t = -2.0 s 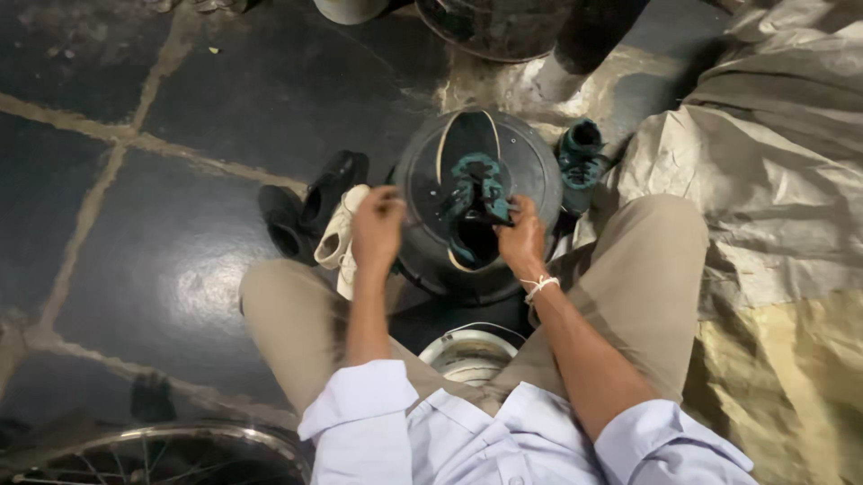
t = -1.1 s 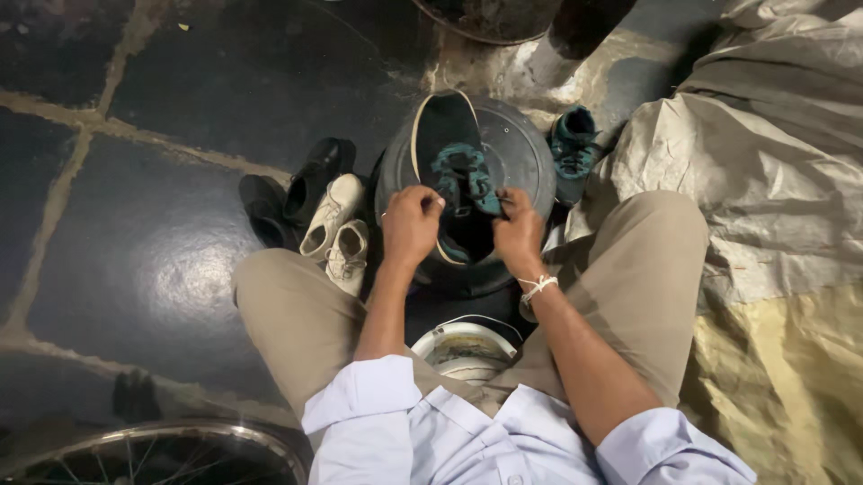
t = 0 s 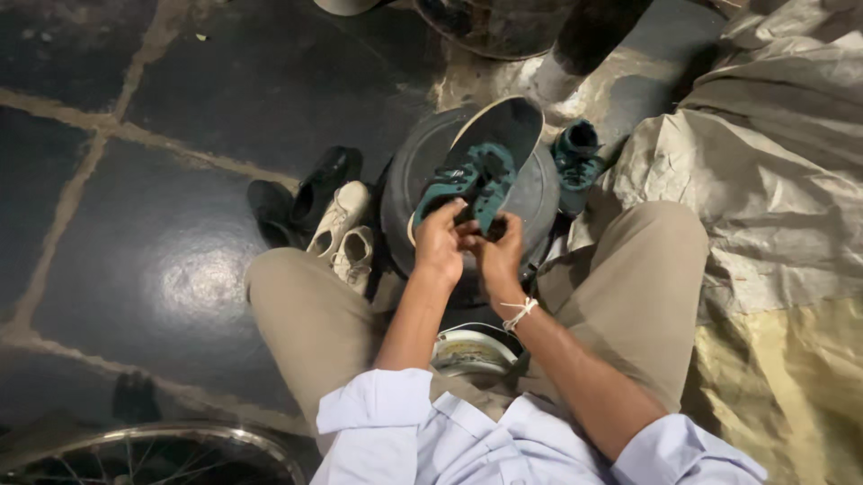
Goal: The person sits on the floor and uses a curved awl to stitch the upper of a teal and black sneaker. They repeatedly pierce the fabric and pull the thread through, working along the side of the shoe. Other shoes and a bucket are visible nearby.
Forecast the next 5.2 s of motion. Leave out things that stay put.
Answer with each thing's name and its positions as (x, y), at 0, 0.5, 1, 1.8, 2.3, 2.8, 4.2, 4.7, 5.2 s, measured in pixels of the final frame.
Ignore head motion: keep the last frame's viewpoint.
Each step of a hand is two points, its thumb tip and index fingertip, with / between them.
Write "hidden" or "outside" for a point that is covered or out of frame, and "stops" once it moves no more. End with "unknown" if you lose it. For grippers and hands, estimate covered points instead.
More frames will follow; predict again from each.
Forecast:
teal and black sneaker: (480, 170) (456, 187) (453, 236) (454, 258) (454, 264) (454, 260) (459, 252) stops
black shoelace: (485, 167) (469, 184) (465, 212) (456, 213) (458, 214) (458, 213) (459, 212) (456, 214) (465, 197)
left hand: (457, 203)/(461, 202) (442, 190)/(440, 192) (449, 217)/(440, 216) (448, 227)/(435, 236) (460, 213)/(448, 229) (455, 229)/(443, 237) (458, 230)/(450, 247) (462, 223)/(447, 249) (453, 221)/(455, 235)
right hand: (472, 237)/(491, 216) (444, 257)/(453, 239) (473, 218)/(472, 208) (468, 223)/(469, 215) (469, 221)/(468, 211) (482, 212)/(482, 197) (494, 206)/(490, 190) (476, 234)/(469, 209) (497, 205)/(494, 183)

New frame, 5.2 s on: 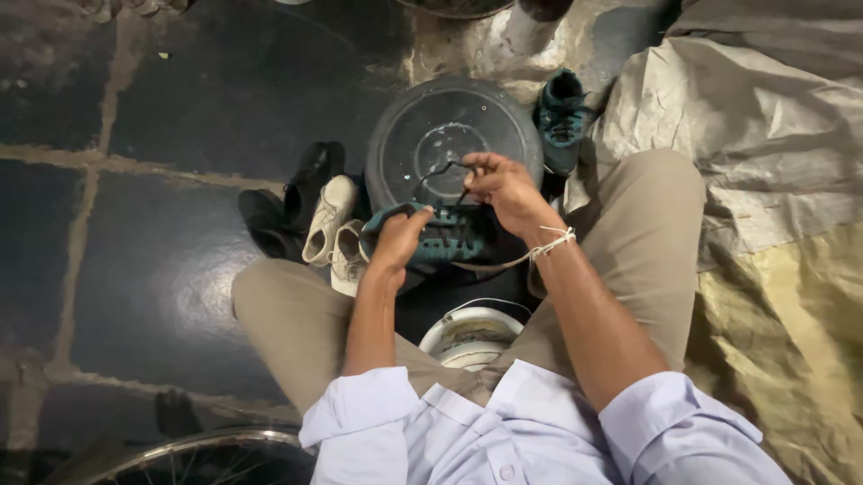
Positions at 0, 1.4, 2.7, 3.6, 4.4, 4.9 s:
teal and black sneaker: (442, 238) (442, 235) (447, 239) (451, 236) (424, 229) (432, 228)
black shoelace: (442, 179) (454, 184) (459, 186) (473, 182) (475, 170) (527, 162)
left hand: (428, 208)/(435, 221) (440, 219)/(433, 219) (443, 214)/(441, 219) (452, 215)/(452, 216) (420, 215)/(414, 222) (432, 210)/(426, 223)
right hand: (472, 183)/(467, 161) (486, 166)/(482, 152) (485, 163)/(483, 151) (506, 152)/(509, 138) (560, 110)/(563, 102) (629, 99)/(650, 77)

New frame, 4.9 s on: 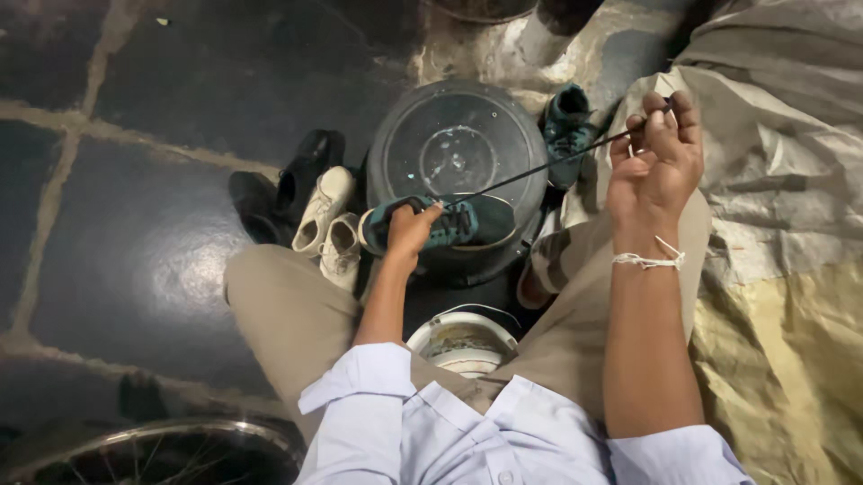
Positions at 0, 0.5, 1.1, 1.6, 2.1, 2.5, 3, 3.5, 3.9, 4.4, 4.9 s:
black shoelace: (546, 166) (524, 172) (500, 164) (456, 184) (459, 179) (480, 155) (458, 175) (448, 188) (442, 204) (443, 196) (443, 195)
left hand: (440, 205)/(432, 217) (426, 199)/(408, 202) (429, 226)/(423, 212) (428, 188)/(433, 188) (441, 210)/(432, 197) (429, 237)/(426, 213) (428, 236)/(420, 216) (424, 229)/(424, 219) (427, 228)/(430, 215) (425, 214)/(428, 193) (419, 207)/(420, 185)
right hand: (657, 114)/(680, 94) (630, 115)/(639, 101) (585, 124)/(586, 106) (446, 224)/(444, 216) (490, 159)/(485, 162) (547, 142)/(545, 134) (496, 168)/(493, 161) (461, 193)/(462, 178) (446, 196)/(443, 173) (452, 192)/(441, 163) (447, 180)/(440, 149)

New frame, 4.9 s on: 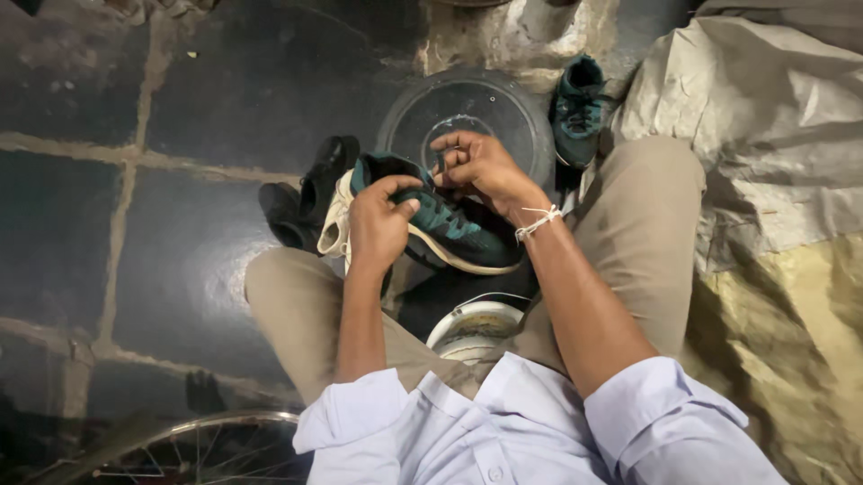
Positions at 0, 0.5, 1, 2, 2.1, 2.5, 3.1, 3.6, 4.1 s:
teal and black sneaker: (434, 218) (440, 210) (452, 205) (443, 218) (441, 221) (430, 227) (425, 225) stops
black shoelace: (442, 193) (449, 185) (459, 181) (449, 195) (448, 196) (449, 196) (444, 191) (442, 187) (437, 183)
left hand: (417, 207)/(416, 185) (420, 195)/(418, 172) (429, 193)/(427, 171) (419, 197)/(418, 177) (417, 199)/(416, 179) (420, 206)/(418, 185) (413, 202)/(410, 179) stops
right hand: (443, 177)/(435, 149) (450, 170)/(440, 134) (461, 163)/(454, 120) (444, 180)/(439, 145) (445, 181)/(437, 145) (451, 184)/(438, 148) (445, 182)/(432, 144) (438, 176)/(421, 142) (441, 185)/(422, 144)

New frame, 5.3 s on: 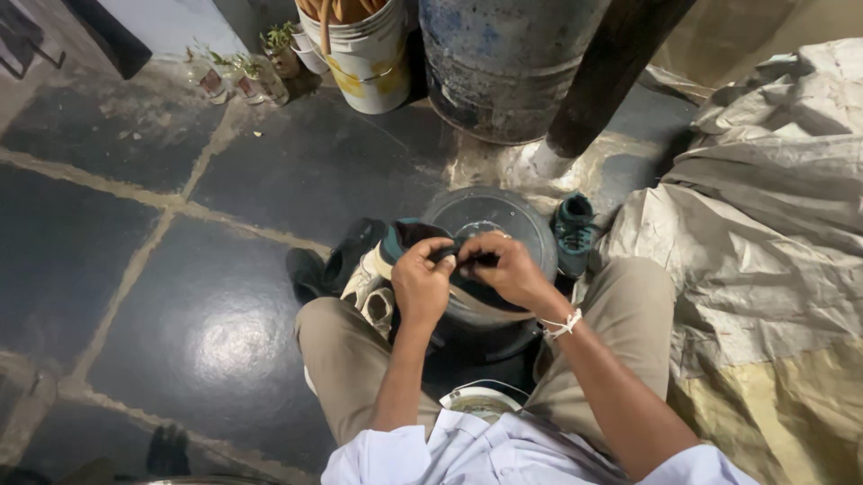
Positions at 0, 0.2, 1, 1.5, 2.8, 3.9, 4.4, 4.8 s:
teal and black sneaker: (456, 272) (456, 271) (469, 265) (478, 265) (465, 285) (465, 300) (464, 288) (451, 268)
black shoelace: (460, 256) (460, 256) (461, 249) (480, 250) (460, 268) (458, 279) (453, 276) (444, 264)
left hand: (453, 260)/(448, 242) (453, 261)/(447, 246) (452, 264)/(445, 259) (466, 269)/(459, 267) (466, 295)/(459, 292) (466, 317)/(460, 310) (452, 299)/(443, 290) (448, 293)/(433, 275)
right hand: (472, 272)/(464, 258) (470, 270)/(468, 260) (470, 274)/(469, 263) (483, 277)/(485, 271) (473, 298)/(479, 292) (480, 329)/(473, 325) (486, 369)/(485, 364) (507, 335)/(502, 321)

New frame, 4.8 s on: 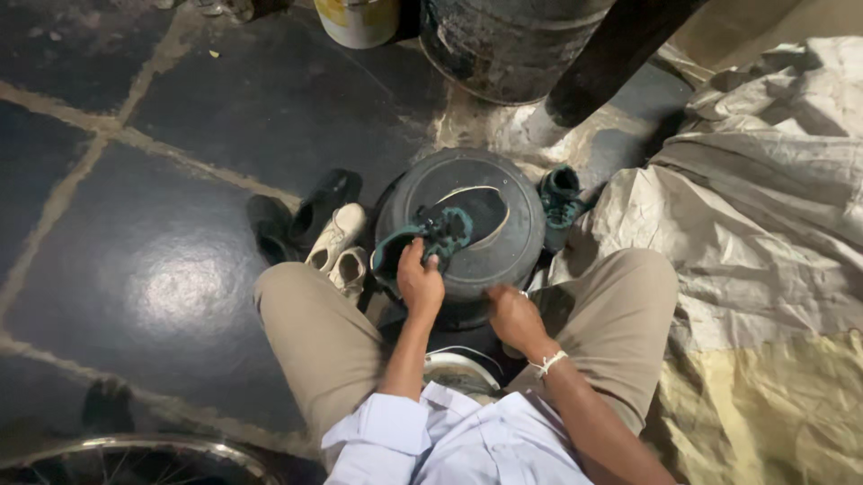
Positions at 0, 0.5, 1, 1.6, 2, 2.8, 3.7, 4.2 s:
teal and black sneaker: (441, 232) (430, 224) (426, 240) (431, 238) (449, 245) stops
black shoelace: (434, 226) (425, 223) (425, 239) (434, 236) (446, 236) stops
left hand: (435, 258)/(422, 238) (423, 252)/(409, 234) (419, 262)/(407, 241) (432, 259)/(418, 242) (446, 262)/(436, 242) (440, 266)/(430, 247) (452, 272)/(442, 253) (451, 269)/(447, 260)
right hand: (492, 307)/(489, 292) (466, 320)/(462, 309) (478, 308)/(476, 297) (465, 284)/(467, 276) (458, 264)/(459, 262) (484, 330)/(489, 323) (462, 271)/(458, 278) (469, 297)/(470, 300)

